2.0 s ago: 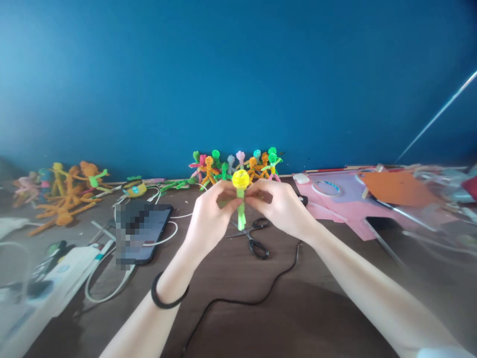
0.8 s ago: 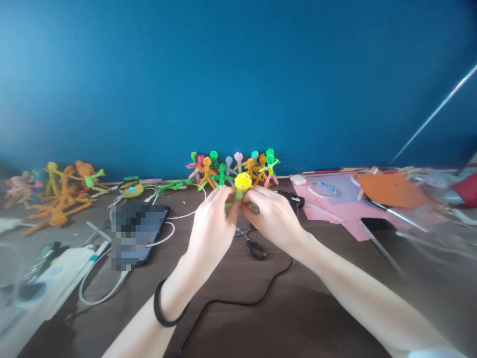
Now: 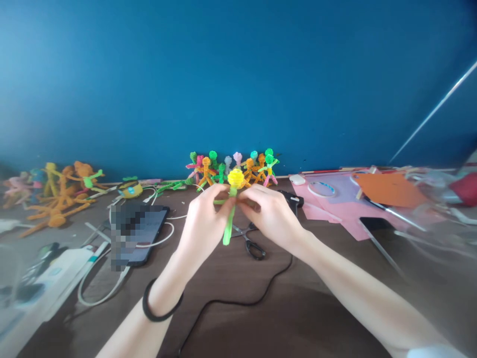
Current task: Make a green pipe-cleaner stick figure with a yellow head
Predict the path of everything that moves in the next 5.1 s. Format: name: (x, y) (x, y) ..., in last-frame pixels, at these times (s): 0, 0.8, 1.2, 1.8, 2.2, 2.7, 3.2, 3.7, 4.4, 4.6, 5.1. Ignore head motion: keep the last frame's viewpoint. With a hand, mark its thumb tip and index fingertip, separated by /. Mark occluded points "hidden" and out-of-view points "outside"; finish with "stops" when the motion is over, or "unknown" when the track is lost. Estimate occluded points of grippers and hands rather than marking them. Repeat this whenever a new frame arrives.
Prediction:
left hand: (233, 199)/(235, 195) (239, 200)/(238, 191) (238, 204)/(242, 195) (241, 205)/(245, 192) (237, 203)/(238, 194) (238, 207)/(239, 195) (240, 208)/(239, 196) (242, 209)/(242, 196) (237, 204)/(238, 193) (233, 204)/(233, 193) (242, 204)/(238, 202)
right hand: (242, 203)/(239, 208) (245, 200)/(245, 207) (248, 199)/(252, 211) (247, 202)/(250, 210) (246, 200)/(245, 205) (245, 203)/(242, 204) (245, 205)/(243, 207) (248, 205)/(244, 212) (246, 204)/(240, 203) (250, 200)/(243, 199) (249, 205)/(240, 204)

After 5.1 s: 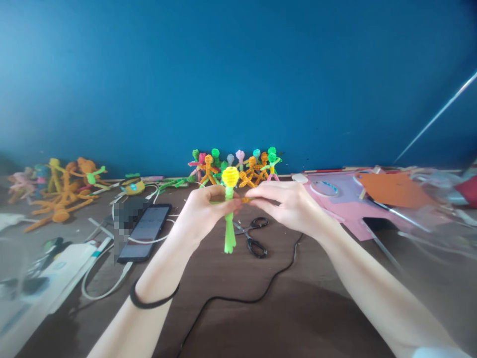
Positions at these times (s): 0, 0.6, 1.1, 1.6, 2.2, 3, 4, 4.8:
left hand: (246, 200)/(242, 199) (246, 208)/(244, 210) (244, 205)/(242, 211) (245, 203)/(243, 207) (245, 216)/(244, 221) (246, 217)/(243, 217) (242, 203)/(238, 208) (242, 206)/(238, 213)
right hand: (253, 202)/(243, 201) (252, 202)/(244, 206) (253, 202)/(248, 206) (251, 203)/(248, 209) (253, 212)/(246, 222) (247, 214)/(249, 220) (248, 200)/(242, 201) (245, 205)/(242, 208)

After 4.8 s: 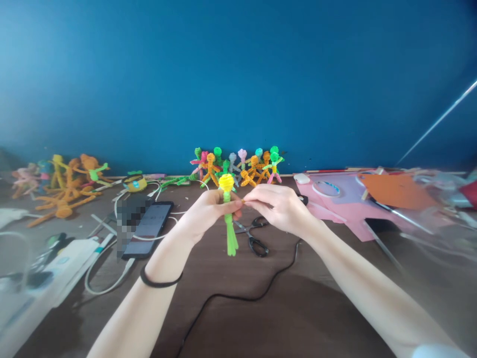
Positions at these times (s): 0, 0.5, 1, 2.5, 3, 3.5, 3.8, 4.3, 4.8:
green pipe-cleaner figure with yellow head: (227, 208) (229, 205) (230, 203) (238, 204) (241, 202) (236, 203) stops
left hand: (246, 204)/(241, 211) (245, 202)/(241, 207) (243, 203)/(239, 209) (246, 211)/(238, 200) (248, 209)/(244, 201) (246, 204)/(240, 198) (248, 206)/(241, 202) (247, 207)/(238, 200) (248, 207)/(237, 201)
right hand: (248, 203)/(245, 207) (249, 200)/(246, 205) (250, 202)/(247, 208) (248, 203)/(245, 206) (248, 206)/(252, 217) (248, 204)/(244, 199) (246, 203)/(246, 206) stops

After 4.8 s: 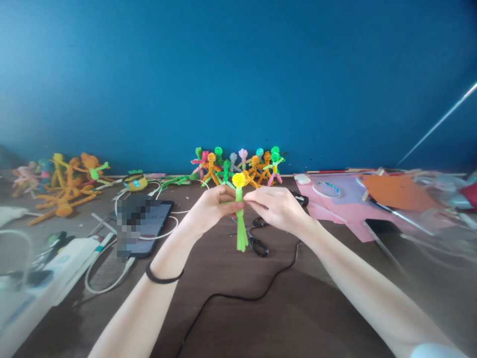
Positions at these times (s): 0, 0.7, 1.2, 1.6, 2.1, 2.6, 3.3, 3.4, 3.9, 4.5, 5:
green pipe-cleaner figure with yellow head: (239, 206) (238, 203) (239, 206) (240, 209) (242, 211) stops
left hand: (249, 207)/(238, 201) (246, 207)/(244, 200) (244, 205)/(240, 203) (244, 207)/(241, 209) (249, 207)/(245, 210) (249, 210)/(246, 211) (249, 210)/(247, 214) stops
right hand: (249, 202)/(246, 205) (249, 206)/(246, 205) (248, 207)/(246, 209) (249, 206)/(244, 208) (250, 205)/(246, 209) (251, 205)/(247, 211) stops

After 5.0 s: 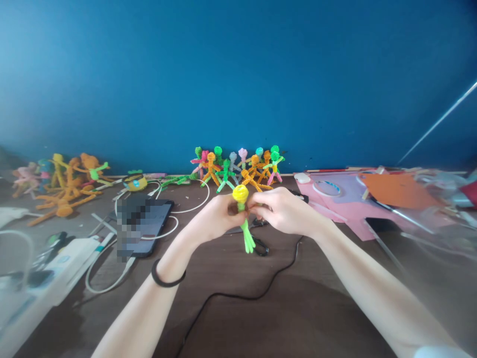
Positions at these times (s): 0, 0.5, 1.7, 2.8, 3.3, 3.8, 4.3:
green pipe-cleaner figure with yellow head: (243, 214) (243, 213) (241, 207) (241, 204) (237, 204) (228, 200) (232, 202)
left hand: (247, 215)/(246, 217) (249, 212)/(250, 214) (246, 210)/(246, 206) (245, 206)/(244, 202) (245, 201)/(240, 199) (235, 202)/(231, 193) (236, 204)/(232, 199)
right hand: (254, 208)/(248, 213) (254, 208)/(249, 214) (257, 204)/(247, 205) (252, 202)/(249, 205) (243, 208)/(242, 206) (284, 182)/(287, 194) (266, 193)/(252, 183)

